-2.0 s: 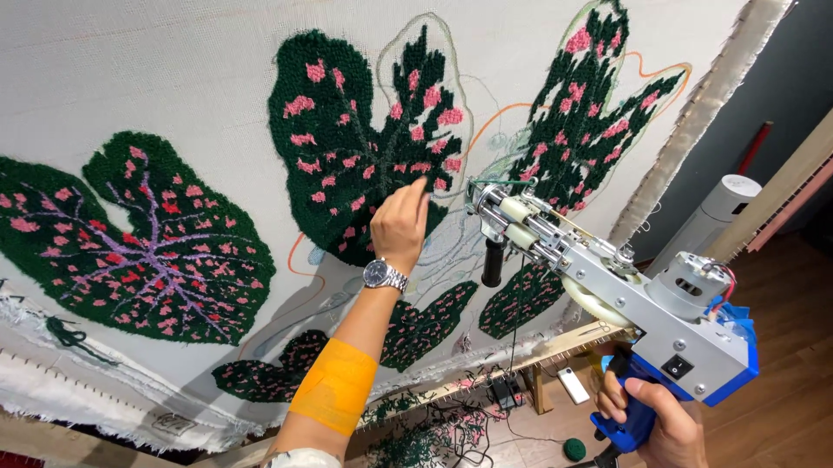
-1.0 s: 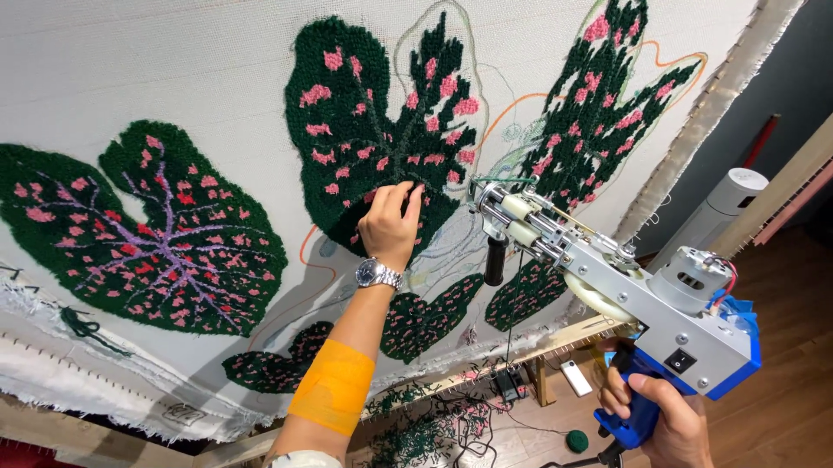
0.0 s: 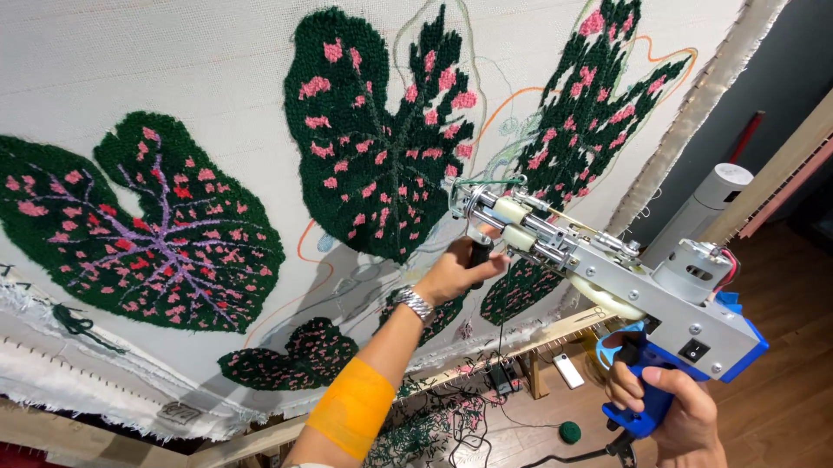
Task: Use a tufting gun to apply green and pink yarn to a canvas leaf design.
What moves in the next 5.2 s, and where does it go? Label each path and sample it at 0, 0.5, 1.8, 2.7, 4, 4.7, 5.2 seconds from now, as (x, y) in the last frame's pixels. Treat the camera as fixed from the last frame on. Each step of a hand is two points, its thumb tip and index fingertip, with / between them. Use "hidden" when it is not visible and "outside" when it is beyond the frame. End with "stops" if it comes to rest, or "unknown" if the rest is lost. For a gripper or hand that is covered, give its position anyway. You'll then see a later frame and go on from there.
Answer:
silver and blue tufting gun: (627, 282) (629, 282) (582, 254) (530, 256) (625, 274) (634, 285) (475, 286)
left hand: (501, 266)/(504, 246) (519, 260)/(513, 265) (497, 224)/(487, 222) (446, 201)/(424, 214) (520, 233)/(523, 236) (511, 251)/(511, 254) (386, 289)/(381, 281)
right hand: (655, 374)/(612, 343) (655, 365)/(617, 336) (585, 320)/(572, 290) (510, 310)/(501, 303) (631, 351)/(596, 325) (657, 371)/(632, 345) (532, 209)/(524, 185)

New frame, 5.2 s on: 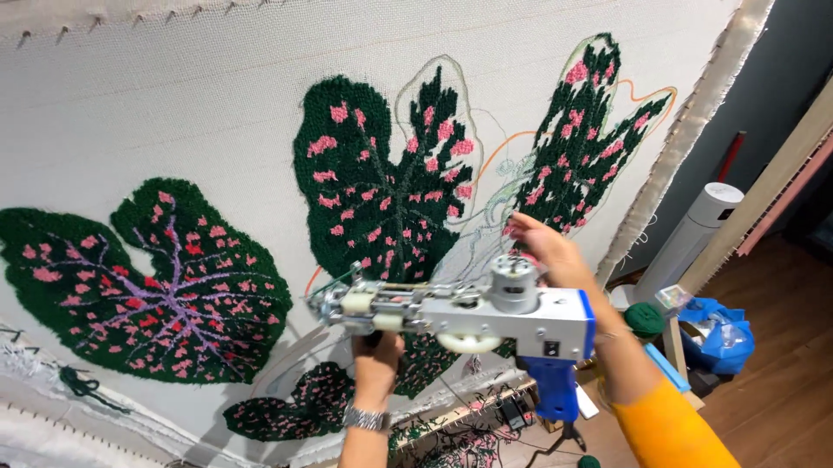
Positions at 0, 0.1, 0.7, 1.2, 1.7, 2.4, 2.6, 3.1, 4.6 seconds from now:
silver and blue tufting gun: (479, 316) (464, 325) (445, 343) (473, 310) (501, 307) (551, 307) (583, 309) (595, 316) (599, 306)
left hand: (392, 325)/(386, 317) (377, 334)/(376, 331) (356, 348)/(353, 350) (386, 335)/(383, 335) (408, 339)/(406, 337) (443, 323)/(443, 319) (470, 318)/(468, 316) (483, 328)/(478, 330) (501, 288)/(483, 297)
right hand: (527, 238)/(517, 216) (475, 239)/(479, 202) (452, 243)/(477, 199) (557, 266)/(526, 285) (582, 329)/(547, 310) (618, 345)/(583, 348) (647, 347)/(609, 347) (660, 361)/(617, 365) (615, 372)/(593, 358)

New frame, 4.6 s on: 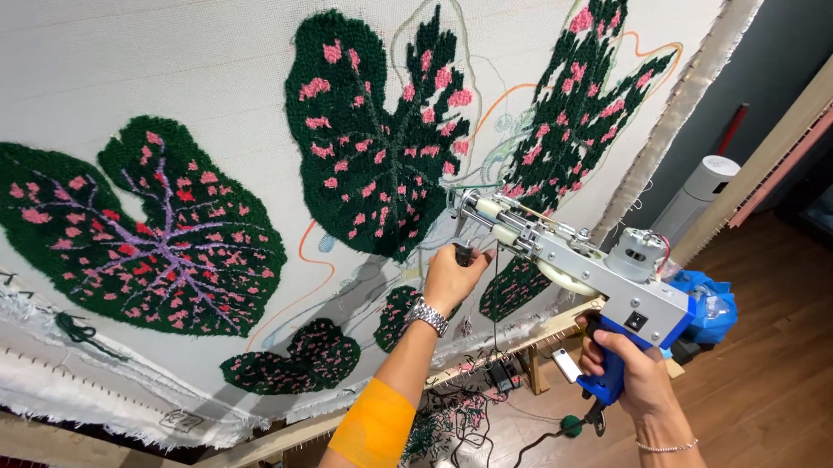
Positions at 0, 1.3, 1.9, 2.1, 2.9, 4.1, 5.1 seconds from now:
silver and blue tufting gun: (588, 272) (509, 257) (519, 261) (550, 262) (579, 275) (532, 263) (515, 263)
left hand: (492, 254)/(474, 263) (449, 216)/(444, 237) (458, 222)/(454, 227) (479, 232)/(474, 237) (498, 248)/(489, 257) (475, 239)/(467, 243) (465, 223)/(458, 233)
right hand: (600, 335)/(579, 322) (509, 307)/(509, 301) (522, 310)/(523, 306) (551, 314)/(544, 304) (589, 334)/(587, 329) (542, 319)/(538, 306) (517, 317)/(519, 314)

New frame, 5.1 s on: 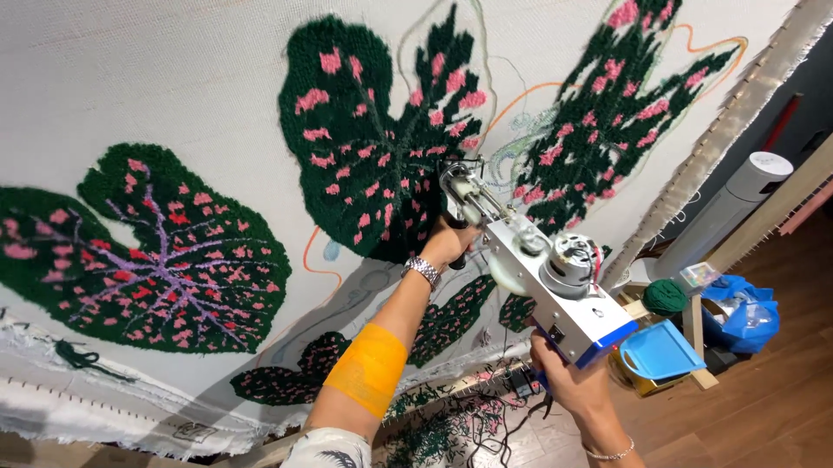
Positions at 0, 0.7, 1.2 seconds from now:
silver and blue tufting gun: (534, 277) (614, 295) (600, 295)
left hand: (481, 228)/(473, 238) (524, 250)/(509, 258) (517, 262)/(502, 269)
right hand: (536, 340)/(538, 336) (621, 364)/(617, 344) (611, 362)/(601, 345)

